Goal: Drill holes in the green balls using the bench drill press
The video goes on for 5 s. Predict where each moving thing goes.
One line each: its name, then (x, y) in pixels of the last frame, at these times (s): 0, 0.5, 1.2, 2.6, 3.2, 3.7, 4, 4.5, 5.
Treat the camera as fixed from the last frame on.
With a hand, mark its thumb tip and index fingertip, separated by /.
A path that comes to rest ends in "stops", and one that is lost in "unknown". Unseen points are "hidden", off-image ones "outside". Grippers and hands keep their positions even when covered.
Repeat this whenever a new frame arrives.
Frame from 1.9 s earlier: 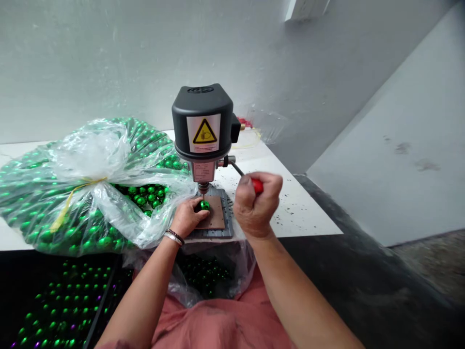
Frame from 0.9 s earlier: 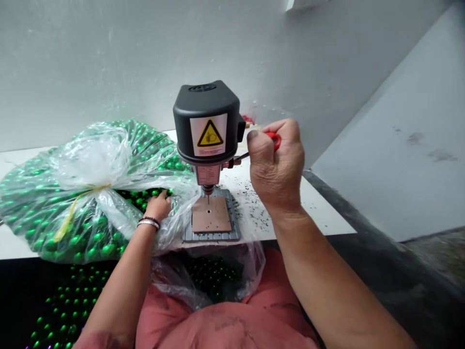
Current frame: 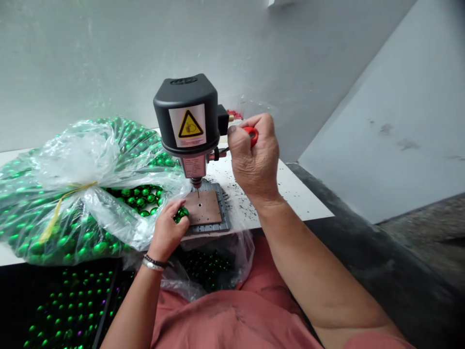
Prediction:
drill press lever with red knob: (250, 136) (251, 135) (248, 110) (243, 192) (250, 124) (251, 129) stops
shiny green ball: (182, 213) (179, 216) (196, 201) (199, 202) (206, 256) hidden hidden hidden hidden
shiny green ball: hidden hidden hidden hidden hidden (188, 207) (187, 203) (193, 200) (201, 202)
left hand: (184, 218)/(186, 203) (181, 220)/(179, 210) (199, 204)/(195, 198) (202, 207)/(199, 201) (198, 230)/(198, 215) (192, 209)/(190, 200) (189, 204)/(187, 195) (197, 203)/(193, 195) (203, 206)/(199, 196)
right hand: (233, 124)/(240, 135) (235, 127)/(242, 136) (227, 98)/(244, 115) (232, 186)/(235, 183) (230, 115)/(241, 132) (230, 119)/(242, 133) stops

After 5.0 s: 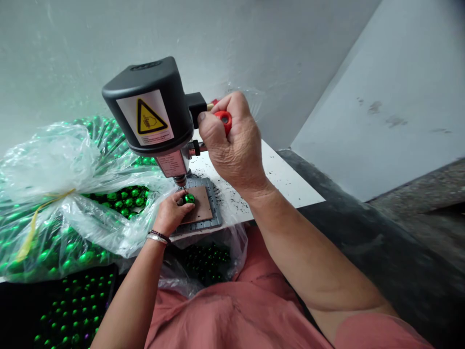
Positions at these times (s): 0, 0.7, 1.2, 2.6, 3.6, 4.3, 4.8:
drill press lever with red knob: (224, 121) (226, 181) (223, 133) (218, 97) (215, 88) (219, 110) (225, 148)
shiny green ball: hidden hidden hidden (142, 202) (181, 201) (188, 199) (188, 200)
left hand: (192, 204)/(187, 193) (192, 205)/(189, 193) (192, 206)/(189, 195) (134, 201)/(146, 192) (183, 204)/(183, 198) (191, 203)/(189, 195) (192, 204)/(189, 198)
right hand: (199, 109)/(215, 123) (212, 173)/(216, 172) (205, 134)/(212, 141) (198, 87)/(210, 105) (192, 80)/(213, 98) (195, 98)/(214, 115) (207, 142)/(216, 150)

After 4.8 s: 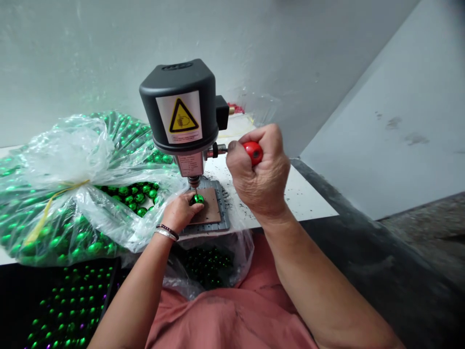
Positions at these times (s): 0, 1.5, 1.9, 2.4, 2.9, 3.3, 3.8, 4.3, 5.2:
drill press lever with red knob: (252, 152) (251, 128) (251, 132) (252, 133) (244, 92) (254, 146) (247, 182) (248, 109) (247, 105)
shiny green ball: (198, 201) (198, 288) hidden hidden hidden hidden hidden hidden hidden
shiny green ball: hidden (173, 224) (182, 209) (194, 201) (198, 200) (198, 200) (198, 201) (195, 202) hidden
left hand: (201, 204)/(197, 198) (191, 228)/(191, 216) (190, 215)/(187, 201) (197, 207)/(195, 197) (201, 205)/(198, 196) (202, 205)/(199, 195) (202, 206)/(199, 195) (198, 206)/(197, 199) (162, 194)/(162, 188)
right hand: (234, 145)/(241, 153) (233, 117)/(240, 129) (231, 119)/(240, 131) (234, 118)/(240, 130) (219, 83)/(238, 97) (234, 139)/(242, 147) (231, 174)/(236, 172) (227, 98)/(237, 117) (226, 92)/(236, 110)

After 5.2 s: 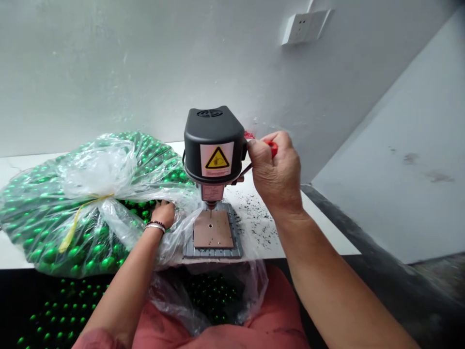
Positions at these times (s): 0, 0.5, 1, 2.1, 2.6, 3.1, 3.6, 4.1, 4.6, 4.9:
drill press lever with red knob: (271, 148) (273, 151) (275, 154) (276, 156) (274, 155) (275, 147) (278, 174) (271, 208) (267, 217) (270, 215)
shiny green ball: hidden (162, 205) (202, 234) (198, 223) (204, 223) (209, 223) stops
shiny green ball: hidden (150, 210) (194, 241) (190, 239) (194, 228) hidden hidden hidden hidden hidden
left hand: (175, 212)/(176, 205) (167, 204)/(161, 198) (204, 239)/(204, 228) (194, 218)/(200, 214) (208, 227)/(205, 221) (211, 227)/(207, 216) (215, 227)/(211, 216) (215, 228)/(213, 218) stops
right hand: (254, 137)/(260, 151) (256, 141)/(262, 153) (258, 142)/(265, 157) (259, 144)/(265, 158) (259, 141)/(265, 156) (255, 134)/(268, 151) (261, 163)/(267, 173) (256, 200)/(262, 203) (252, 209)/(256, 207) (253, 204)/(258, 202)

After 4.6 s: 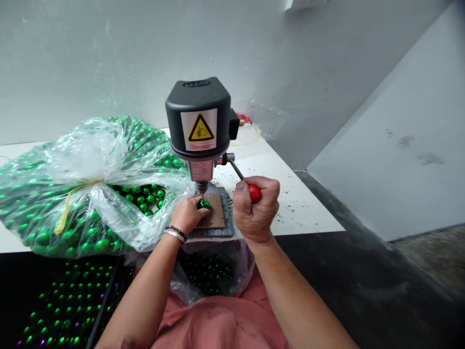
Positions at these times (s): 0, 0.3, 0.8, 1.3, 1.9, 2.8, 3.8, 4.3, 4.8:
drill press lever with red knob: (254, 193) (256, 190) (262, 135) (262, 142) (262, 131) (263, 128) (252, 197) (243, 117) (242, 122)
shiny green ball: (203, 205) (204, 205) (204, 260) hidden hidden hidden hidden hidden hidden
shiny green ball: hidden hidden (186, 227) (190, 214) (196, 205) (205, 204) (204, 205) (201, 228) hidden
left hand: (206, 210)/(205, 204) (206, 210)/(205, 204) (202, 238)/(196, 219) (192, 213)/(189, 203) (200, 208)/(195, 197) (207, 210)/(205, 200) (207, 211)/(206, 203) (201, 236)/(204, 213) (163, 201)/(165, 189)
right hand: (240, 186)/(244, 184) (240, 181)/(245, 178) (244, 125)/(251, 138) (245, 131)/(251, 142) (245, 119)/(252, 134) (244, 117)/(254, 133) (240, 189)/(242, 187) (244, 100)/(244, 126) (235, 91)/(245, 127)

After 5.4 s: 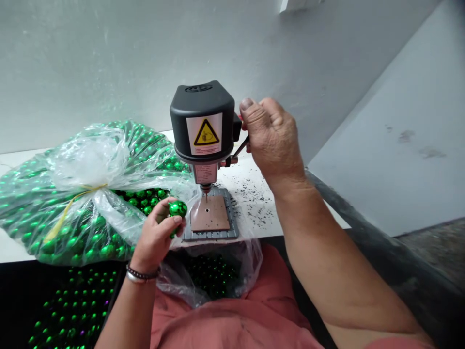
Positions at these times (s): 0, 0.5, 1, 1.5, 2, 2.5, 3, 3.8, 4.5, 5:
drill press lever with red knob: (247, 123) (240, 110) (266, 119) (272, 124) (274, 125) (274, 128) (263, 180) (260, 193) (266, 146) (268, 151)
shiny green ball: (178, 209) (189, 209) (200, 207) (203, 207) (207, 205) (208, 207) (207, 206) (207, 207) (214, 301) hidden
shiny green ball: (171, 231) (184, 225) (189, 210) hidden hidden hidden hidden hidden (191, 216) (200, 207)
left hand: (179, 215)/(174, 202) (188, 210)/(186, 199) (201, 212)/(197, 202) (204, 211)/(203, 199) (207, 209)/(205, 197) (210, 212)/(206, 200) (210, 213)/(208, 203) (209, 213)/(210, 206) (189, 206)/(195, 207) (203, 213)/(199, 200)
right hand: (244, 96)/(249, 128) (244, 100)/(249, 128) (247, 102)/(257, 127) (254, 99)/(260, 129) (252, 105)/(267, 129) (251, 108)/(263, 133) (247, 169)/(253, 176) (244, 181)/(249, 183) (247, 135)/(255, 148) (248, 139)/(254, 150)

